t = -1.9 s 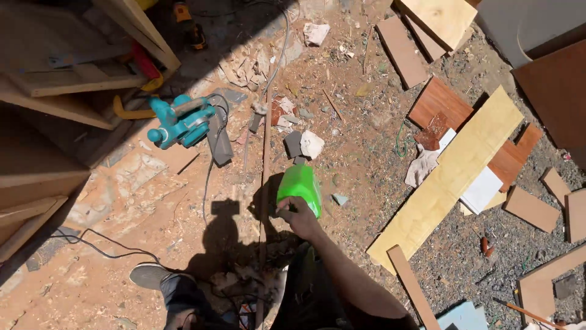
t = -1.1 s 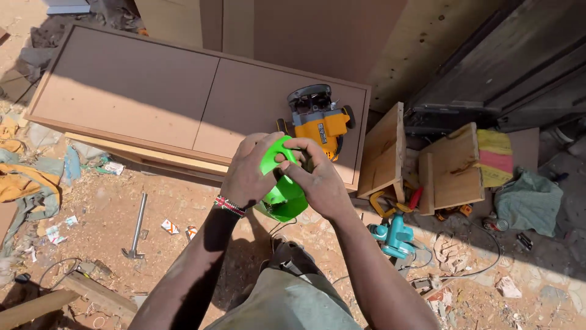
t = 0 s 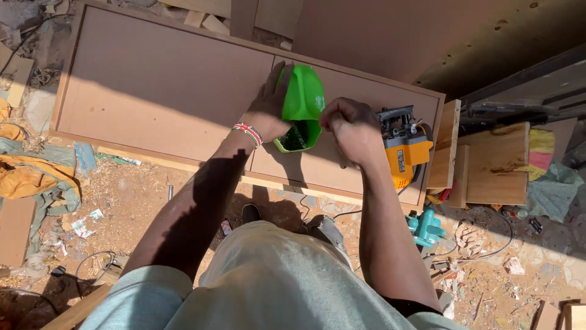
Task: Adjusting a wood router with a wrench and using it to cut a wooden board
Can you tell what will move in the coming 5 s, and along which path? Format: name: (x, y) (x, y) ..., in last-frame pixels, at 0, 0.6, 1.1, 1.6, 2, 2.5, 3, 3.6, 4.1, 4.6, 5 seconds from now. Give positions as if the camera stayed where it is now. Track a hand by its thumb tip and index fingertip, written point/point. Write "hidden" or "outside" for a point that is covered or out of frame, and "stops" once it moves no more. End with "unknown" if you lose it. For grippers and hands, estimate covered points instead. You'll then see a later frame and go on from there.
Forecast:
green plastic jug: (300, 105) (300, 99) (297, 94) (295, 110) stops
flat metal wrench: (342, 159) hidden hidden (322, 196) (350, 234) (376, 239) (361, 235) (339, 204) (310, 186) (311, 173) (338, 209)
small router bit: hidden hidden hidden hidden hidden hidden hidden hidden (290, 135) (292, 160) (304, 154)
left hand: (294, 122)/(290, 66) (275, 122)/(276, 71) (268, 107)/(270, 69) (295, 150)/(285, 154) (338, 146)/(338, 142) (339, 161)/(338, 153) (292, 167)/(289, 155) (305, 152)/(296, 135) (289, 136)/(293, 140) (285, 158)/(291, 165) (324, 185)/(317, 192)
right hand: (333, 116)/(321, 119) (279, 126)/(276, 127) (284, 137)/(283, 136) (320, 199)/(312, 189) (346, 234)/(346, 234) (372, 240)/(368, 235) (357, 239)/(353, 230) (336, 210)/(332, 202) (306, 193)/(301, 187) (296, 163)/(299, 173) (327, 207)/(329, 203)

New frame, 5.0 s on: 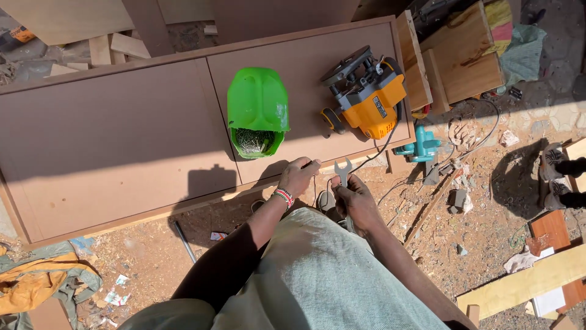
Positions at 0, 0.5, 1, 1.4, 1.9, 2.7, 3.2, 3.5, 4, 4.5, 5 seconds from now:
yellow wood router: (367, 96) (367, 96) (358, 100) (361, 98) (353, 101) (358, 121) (347, 125) (351, 124) (389, 120) stops
flat metal wrench: (345, 184) (411, 179) (398, 103) (389, 47) (396, 49) (397, 123) (393, 141) (393, 141) (390, 141) (412, 108) (405, 105)
small router bit: (287, 149) (291, 135) (294, 124) stops
left hand: (319, 162)/(316, 171) (308, 120)/(308, 125) (328, 127)/(316, 117) (338, 128)/(312, 112) (329, 130)/(321, 111) (324, 115)/(315, 98) (323, 135)/(316, 107) (326, 125)/(318, 115) (396, 98)/(386, 63) (406, 93)/(397, 66) (396, 96)/(402, 65)
right hand: (333, 187)/(334, 183) (402, 179)/(398, 176) (380, 48)/(385, 54) (377, 46)/(381, 60) (380, 63)/(382, 60) (401, 116)/(396, 126) (383, 141)/(386, 143) (382, 139)/(383, 142) (383, 141)/(380, 141) (402, 119)/(405, 118) (404, 116)/(402, 102)

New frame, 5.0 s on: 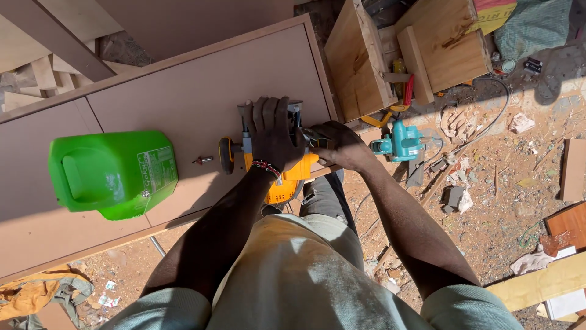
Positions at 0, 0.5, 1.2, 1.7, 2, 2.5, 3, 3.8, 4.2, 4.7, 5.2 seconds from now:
flat metal wrench: (316, 137) (316, 133) (321, 175) (319, 170) (317, 169) (315, 171) (308, 176) (322, 174) (318, 175) (317, 173) (309, 171)
right hand: (312, 152)/(317, 131) (311, 136)/(313, 128) (305, 179)/(308, 174) (297, 175)/(298, 169) (298, 173)/(298, 171) (294, 174)/(293, 169) (296, 180)/(292, 181) (306, 174)/(305, 171) (302, 181)/(302, 178) (298, 175)/(297, 175) (290, 178)/(294, 169)

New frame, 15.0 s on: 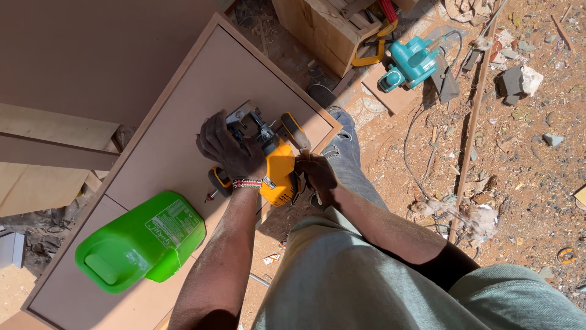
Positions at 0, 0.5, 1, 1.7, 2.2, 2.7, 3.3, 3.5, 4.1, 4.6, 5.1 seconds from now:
flat metal wrench: (305, 152) (307, 150) (307, 154) (309, 153) (305, 152) (314, 149) (306, 154) (310, 149) (320, 120) (311, 103) (315, 105)
left hand: (247, 141)/(223, 111) (248, 140)/(224, 110) (248, 140)/(223, 112) (248, 141)/(223, 112) (247, 141)/(222, 111) (246, 140)/(222, 111) (247, 141)/(223, 112) (247, 141)/(223, 112) (238, 143)/(202, 122) (234, 148)/(198, 128) (240, 145)/(194, 127)
right hand: (296, 165)/(296, 163) (288, 164)/(289, 162) (291, 165)/(292, 164) (287, 166)/(289, 164) (297, 161)/(296, 162) (304, 159)/(302, 166) (293, 165)/(292, 163) (290, 166)/(292, 164) (301, 128)/(319, 128) (314, 133)/(318, 134) (313, 133)/(319, 133)

